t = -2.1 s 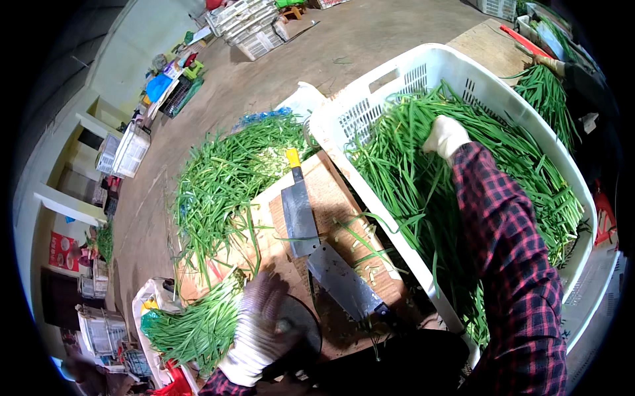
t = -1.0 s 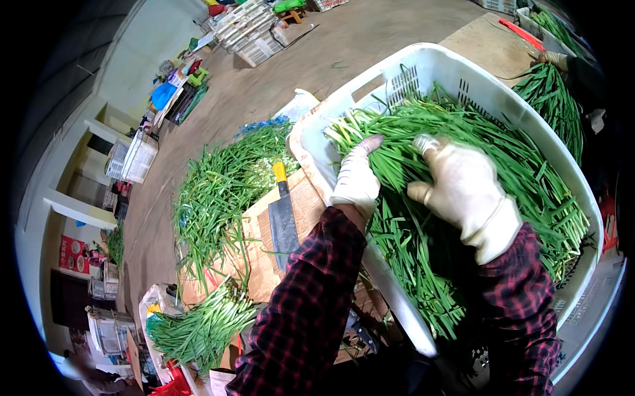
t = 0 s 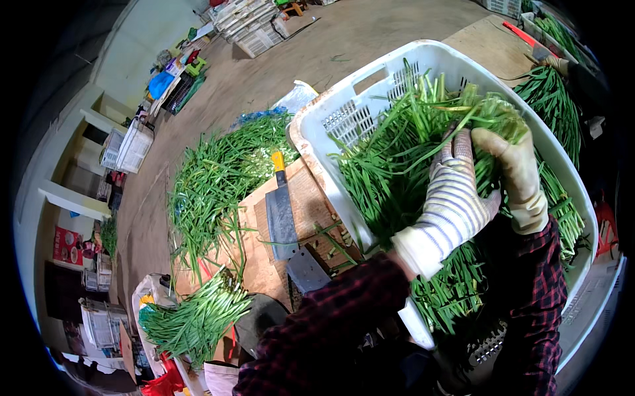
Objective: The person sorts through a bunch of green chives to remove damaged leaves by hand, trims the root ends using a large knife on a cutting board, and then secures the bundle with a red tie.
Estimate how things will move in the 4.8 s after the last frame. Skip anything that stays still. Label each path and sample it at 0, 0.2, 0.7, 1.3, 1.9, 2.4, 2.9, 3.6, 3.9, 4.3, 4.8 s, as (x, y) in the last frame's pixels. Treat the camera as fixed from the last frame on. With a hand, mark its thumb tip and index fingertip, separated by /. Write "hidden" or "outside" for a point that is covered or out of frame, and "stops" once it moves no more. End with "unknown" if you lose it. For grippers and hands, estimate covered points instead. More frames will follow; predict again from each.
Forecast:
bunch of green chives: (466, 139) (481, 159) (471, 150) (512, 196) (501, 194) hidden hidden (268, 349) (270, 351) (297, 355) (300, 356)
left hand: (490, 198)/(458, 126) (387, 104)/(362, 89) (429, 102)/(439, 107) (481, 146)/(497, 133) (508, 226)/(500, 165) (436, 250)/(430, 204) outside (266, 366)/(292, 360) (259, 383)/(287, 374) outside/(306, 376) outside/(317, 383)
right hand: (479, 134)/(477, 107) (503, 146)/(500, 122) (484, 151)/(488, 110) (509, 219)/(524, 160) (492, 203)/(505, 179) unknown

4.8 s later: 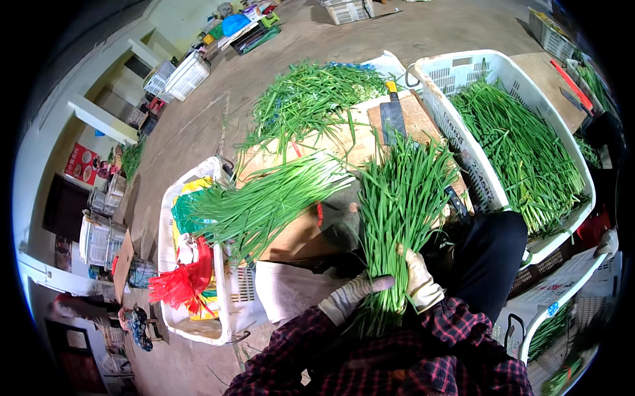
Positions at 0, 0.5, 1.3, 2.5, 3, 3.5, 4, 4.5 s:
bunch of green chives: (395, 228) (392, 239) (394, 238) (375, 94) (371, 85) (370, 99) (339, 96) (372, 114)
left hand: (389, 281)/(397, 269) (388, 286)/(403, 279) (380, 286)/(396, 279) (390, 158)/(375, 120) (381, 152)/(381, 112) (387, 96)/(384, 96) (314, 50)/(320, 45) (359, 69)/(351, 63)
right hand: (398, 247)/(386, 248) (389, 217)/(404, 182) (411, 270)/(442, 255) (377, 143)/(391, 93) (373, 129)/(371, 84) (358, 96)/(368, 62) (439, 174)/(440, 177) (417, 182)/(432, 167)

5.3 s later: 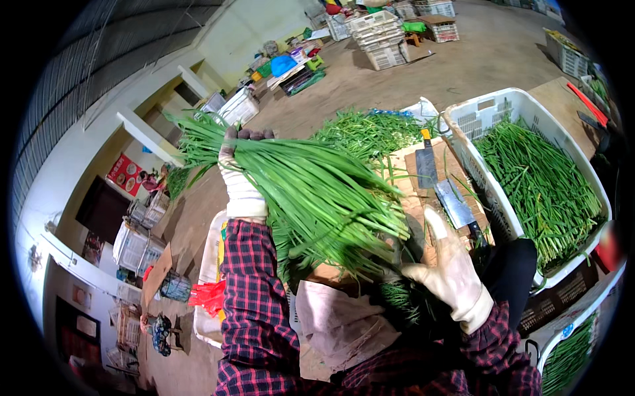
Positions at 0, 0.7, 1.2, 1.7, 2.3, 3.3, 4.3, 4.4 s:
bunch of green chives: (303, 188) (317, 175) (308, 196) (310, 189) (312, 205) (313, 206) (315, 211) (319, 210)
left hand: (235, 124)/(247, 135) (237, 112)/(252, 112) (226, 137)/(240, 141) (226, 132)/(245, 134) (231, 135)/(247, 136) (211, 146)/(224, 142) (250, 153)/(265, 159) (250, 152)/(265, 158)
right hand: (411, 269)/(429, 216) (398, 226)/(386, 223) (431, 297)/(433, 292) (373, 237)/(375, 233) (389, 239)/(377, 244) (406, 243)/(399, 225) (427, 271)/(429, 249) (430, 274)/(432, 251)

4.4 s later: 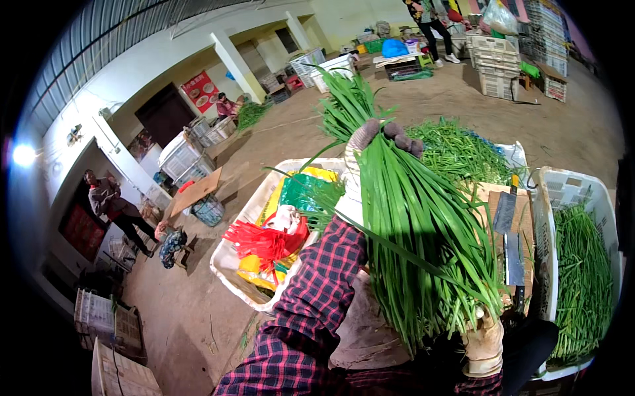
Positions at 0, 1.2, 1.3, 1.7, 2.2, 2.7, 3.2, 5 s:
bunch of green chives: (409, 208) (412, 204) (421, 203) (427, 200) (387, 176) (434, 173) (442, 175) (430, 137)
left hand: (369, 118)/(383, 132) (389, 90)/(405, 98) (398, 90)/(412, 99) (393, 80)/(400, 90) (385, 63)/(393, 71) (387, 64)/(392, 68) (387, 64)/(396, 68) (398, 72)/(398, 63)
right hand: (467, 314)/(479, 293) (459, 323)/(445, 273) (461, 323)/(456, 275) (482, 304)/(470, 317) (498, 303)/(517, 264) (475, 279)/(461, 262) (472, 321)/(465, 330) (466, 305)/(485, 268)

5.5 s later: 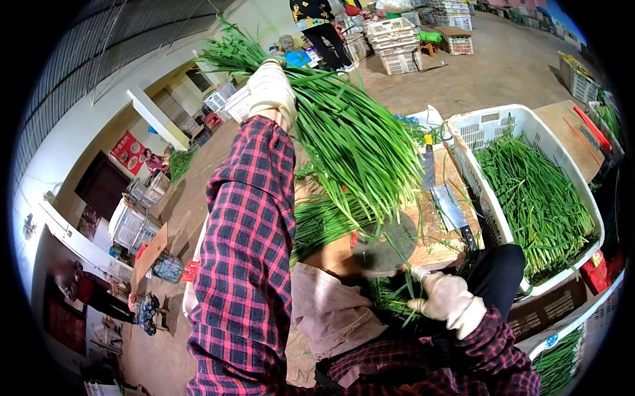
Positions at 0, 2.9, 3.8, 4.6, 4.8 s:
bunch of green chives: (342, 129) (304, 164) (285, 185) (303, 176) (302, 175)
left hand: (287, 77)/(282, 73) (252, 137)/(258, 120) (231, 105)/(240, 113) stops
right hand: (415, 297)/(426, 265) (382, 284)/(362, 256) (400, 277)/(392, 287) (370, 227)/(360, 218) (372, 227)/(362, 219)

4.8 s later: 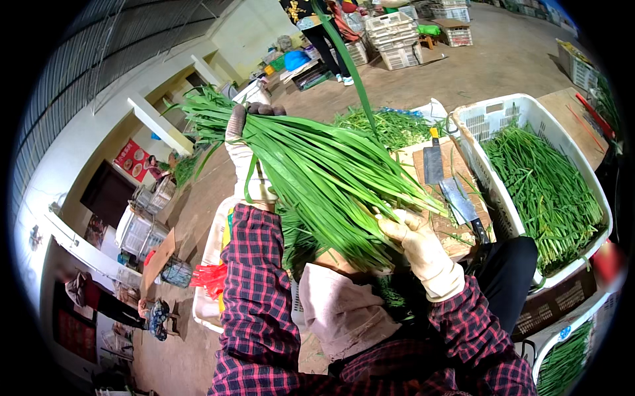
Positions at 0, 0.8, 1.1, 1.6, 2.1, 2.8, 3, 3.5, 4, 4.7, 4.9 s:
bunch of green chives: (313, 173) (310, 172) (316, 173) (322, 173) (332, 182) (313, 178) (315, 176) (317, 174) (317, 188) (307, 191) (298, 200)
left hand: (237, 105)/(248, 112) (240, 107)/(253, 111) (252, 106)/(268, 108) (263, 106)/(278, 108) (276, 114)/(288, 115) (263, 111)/(271, 116) (248, 108)/(257, 113) (227, 115)/(238, 117) (238, 114)/(249, 117) (230, 128)/(239, 125) (214, 143)/(224, 136)
right hand: (385, 224)/(375, 216) (388, 242)/(391, 221) (374, 241)/(376, 225) (398, 237)/(391, 224) (404, 254)/(408, 253) (418, 287)/(425, 262) (400, 260)/(405, 246) (403, 237)/(401, 223) (411, 237)/(400, 220) (393, 201)/(389, 192) (430, 261)/(430, 260)

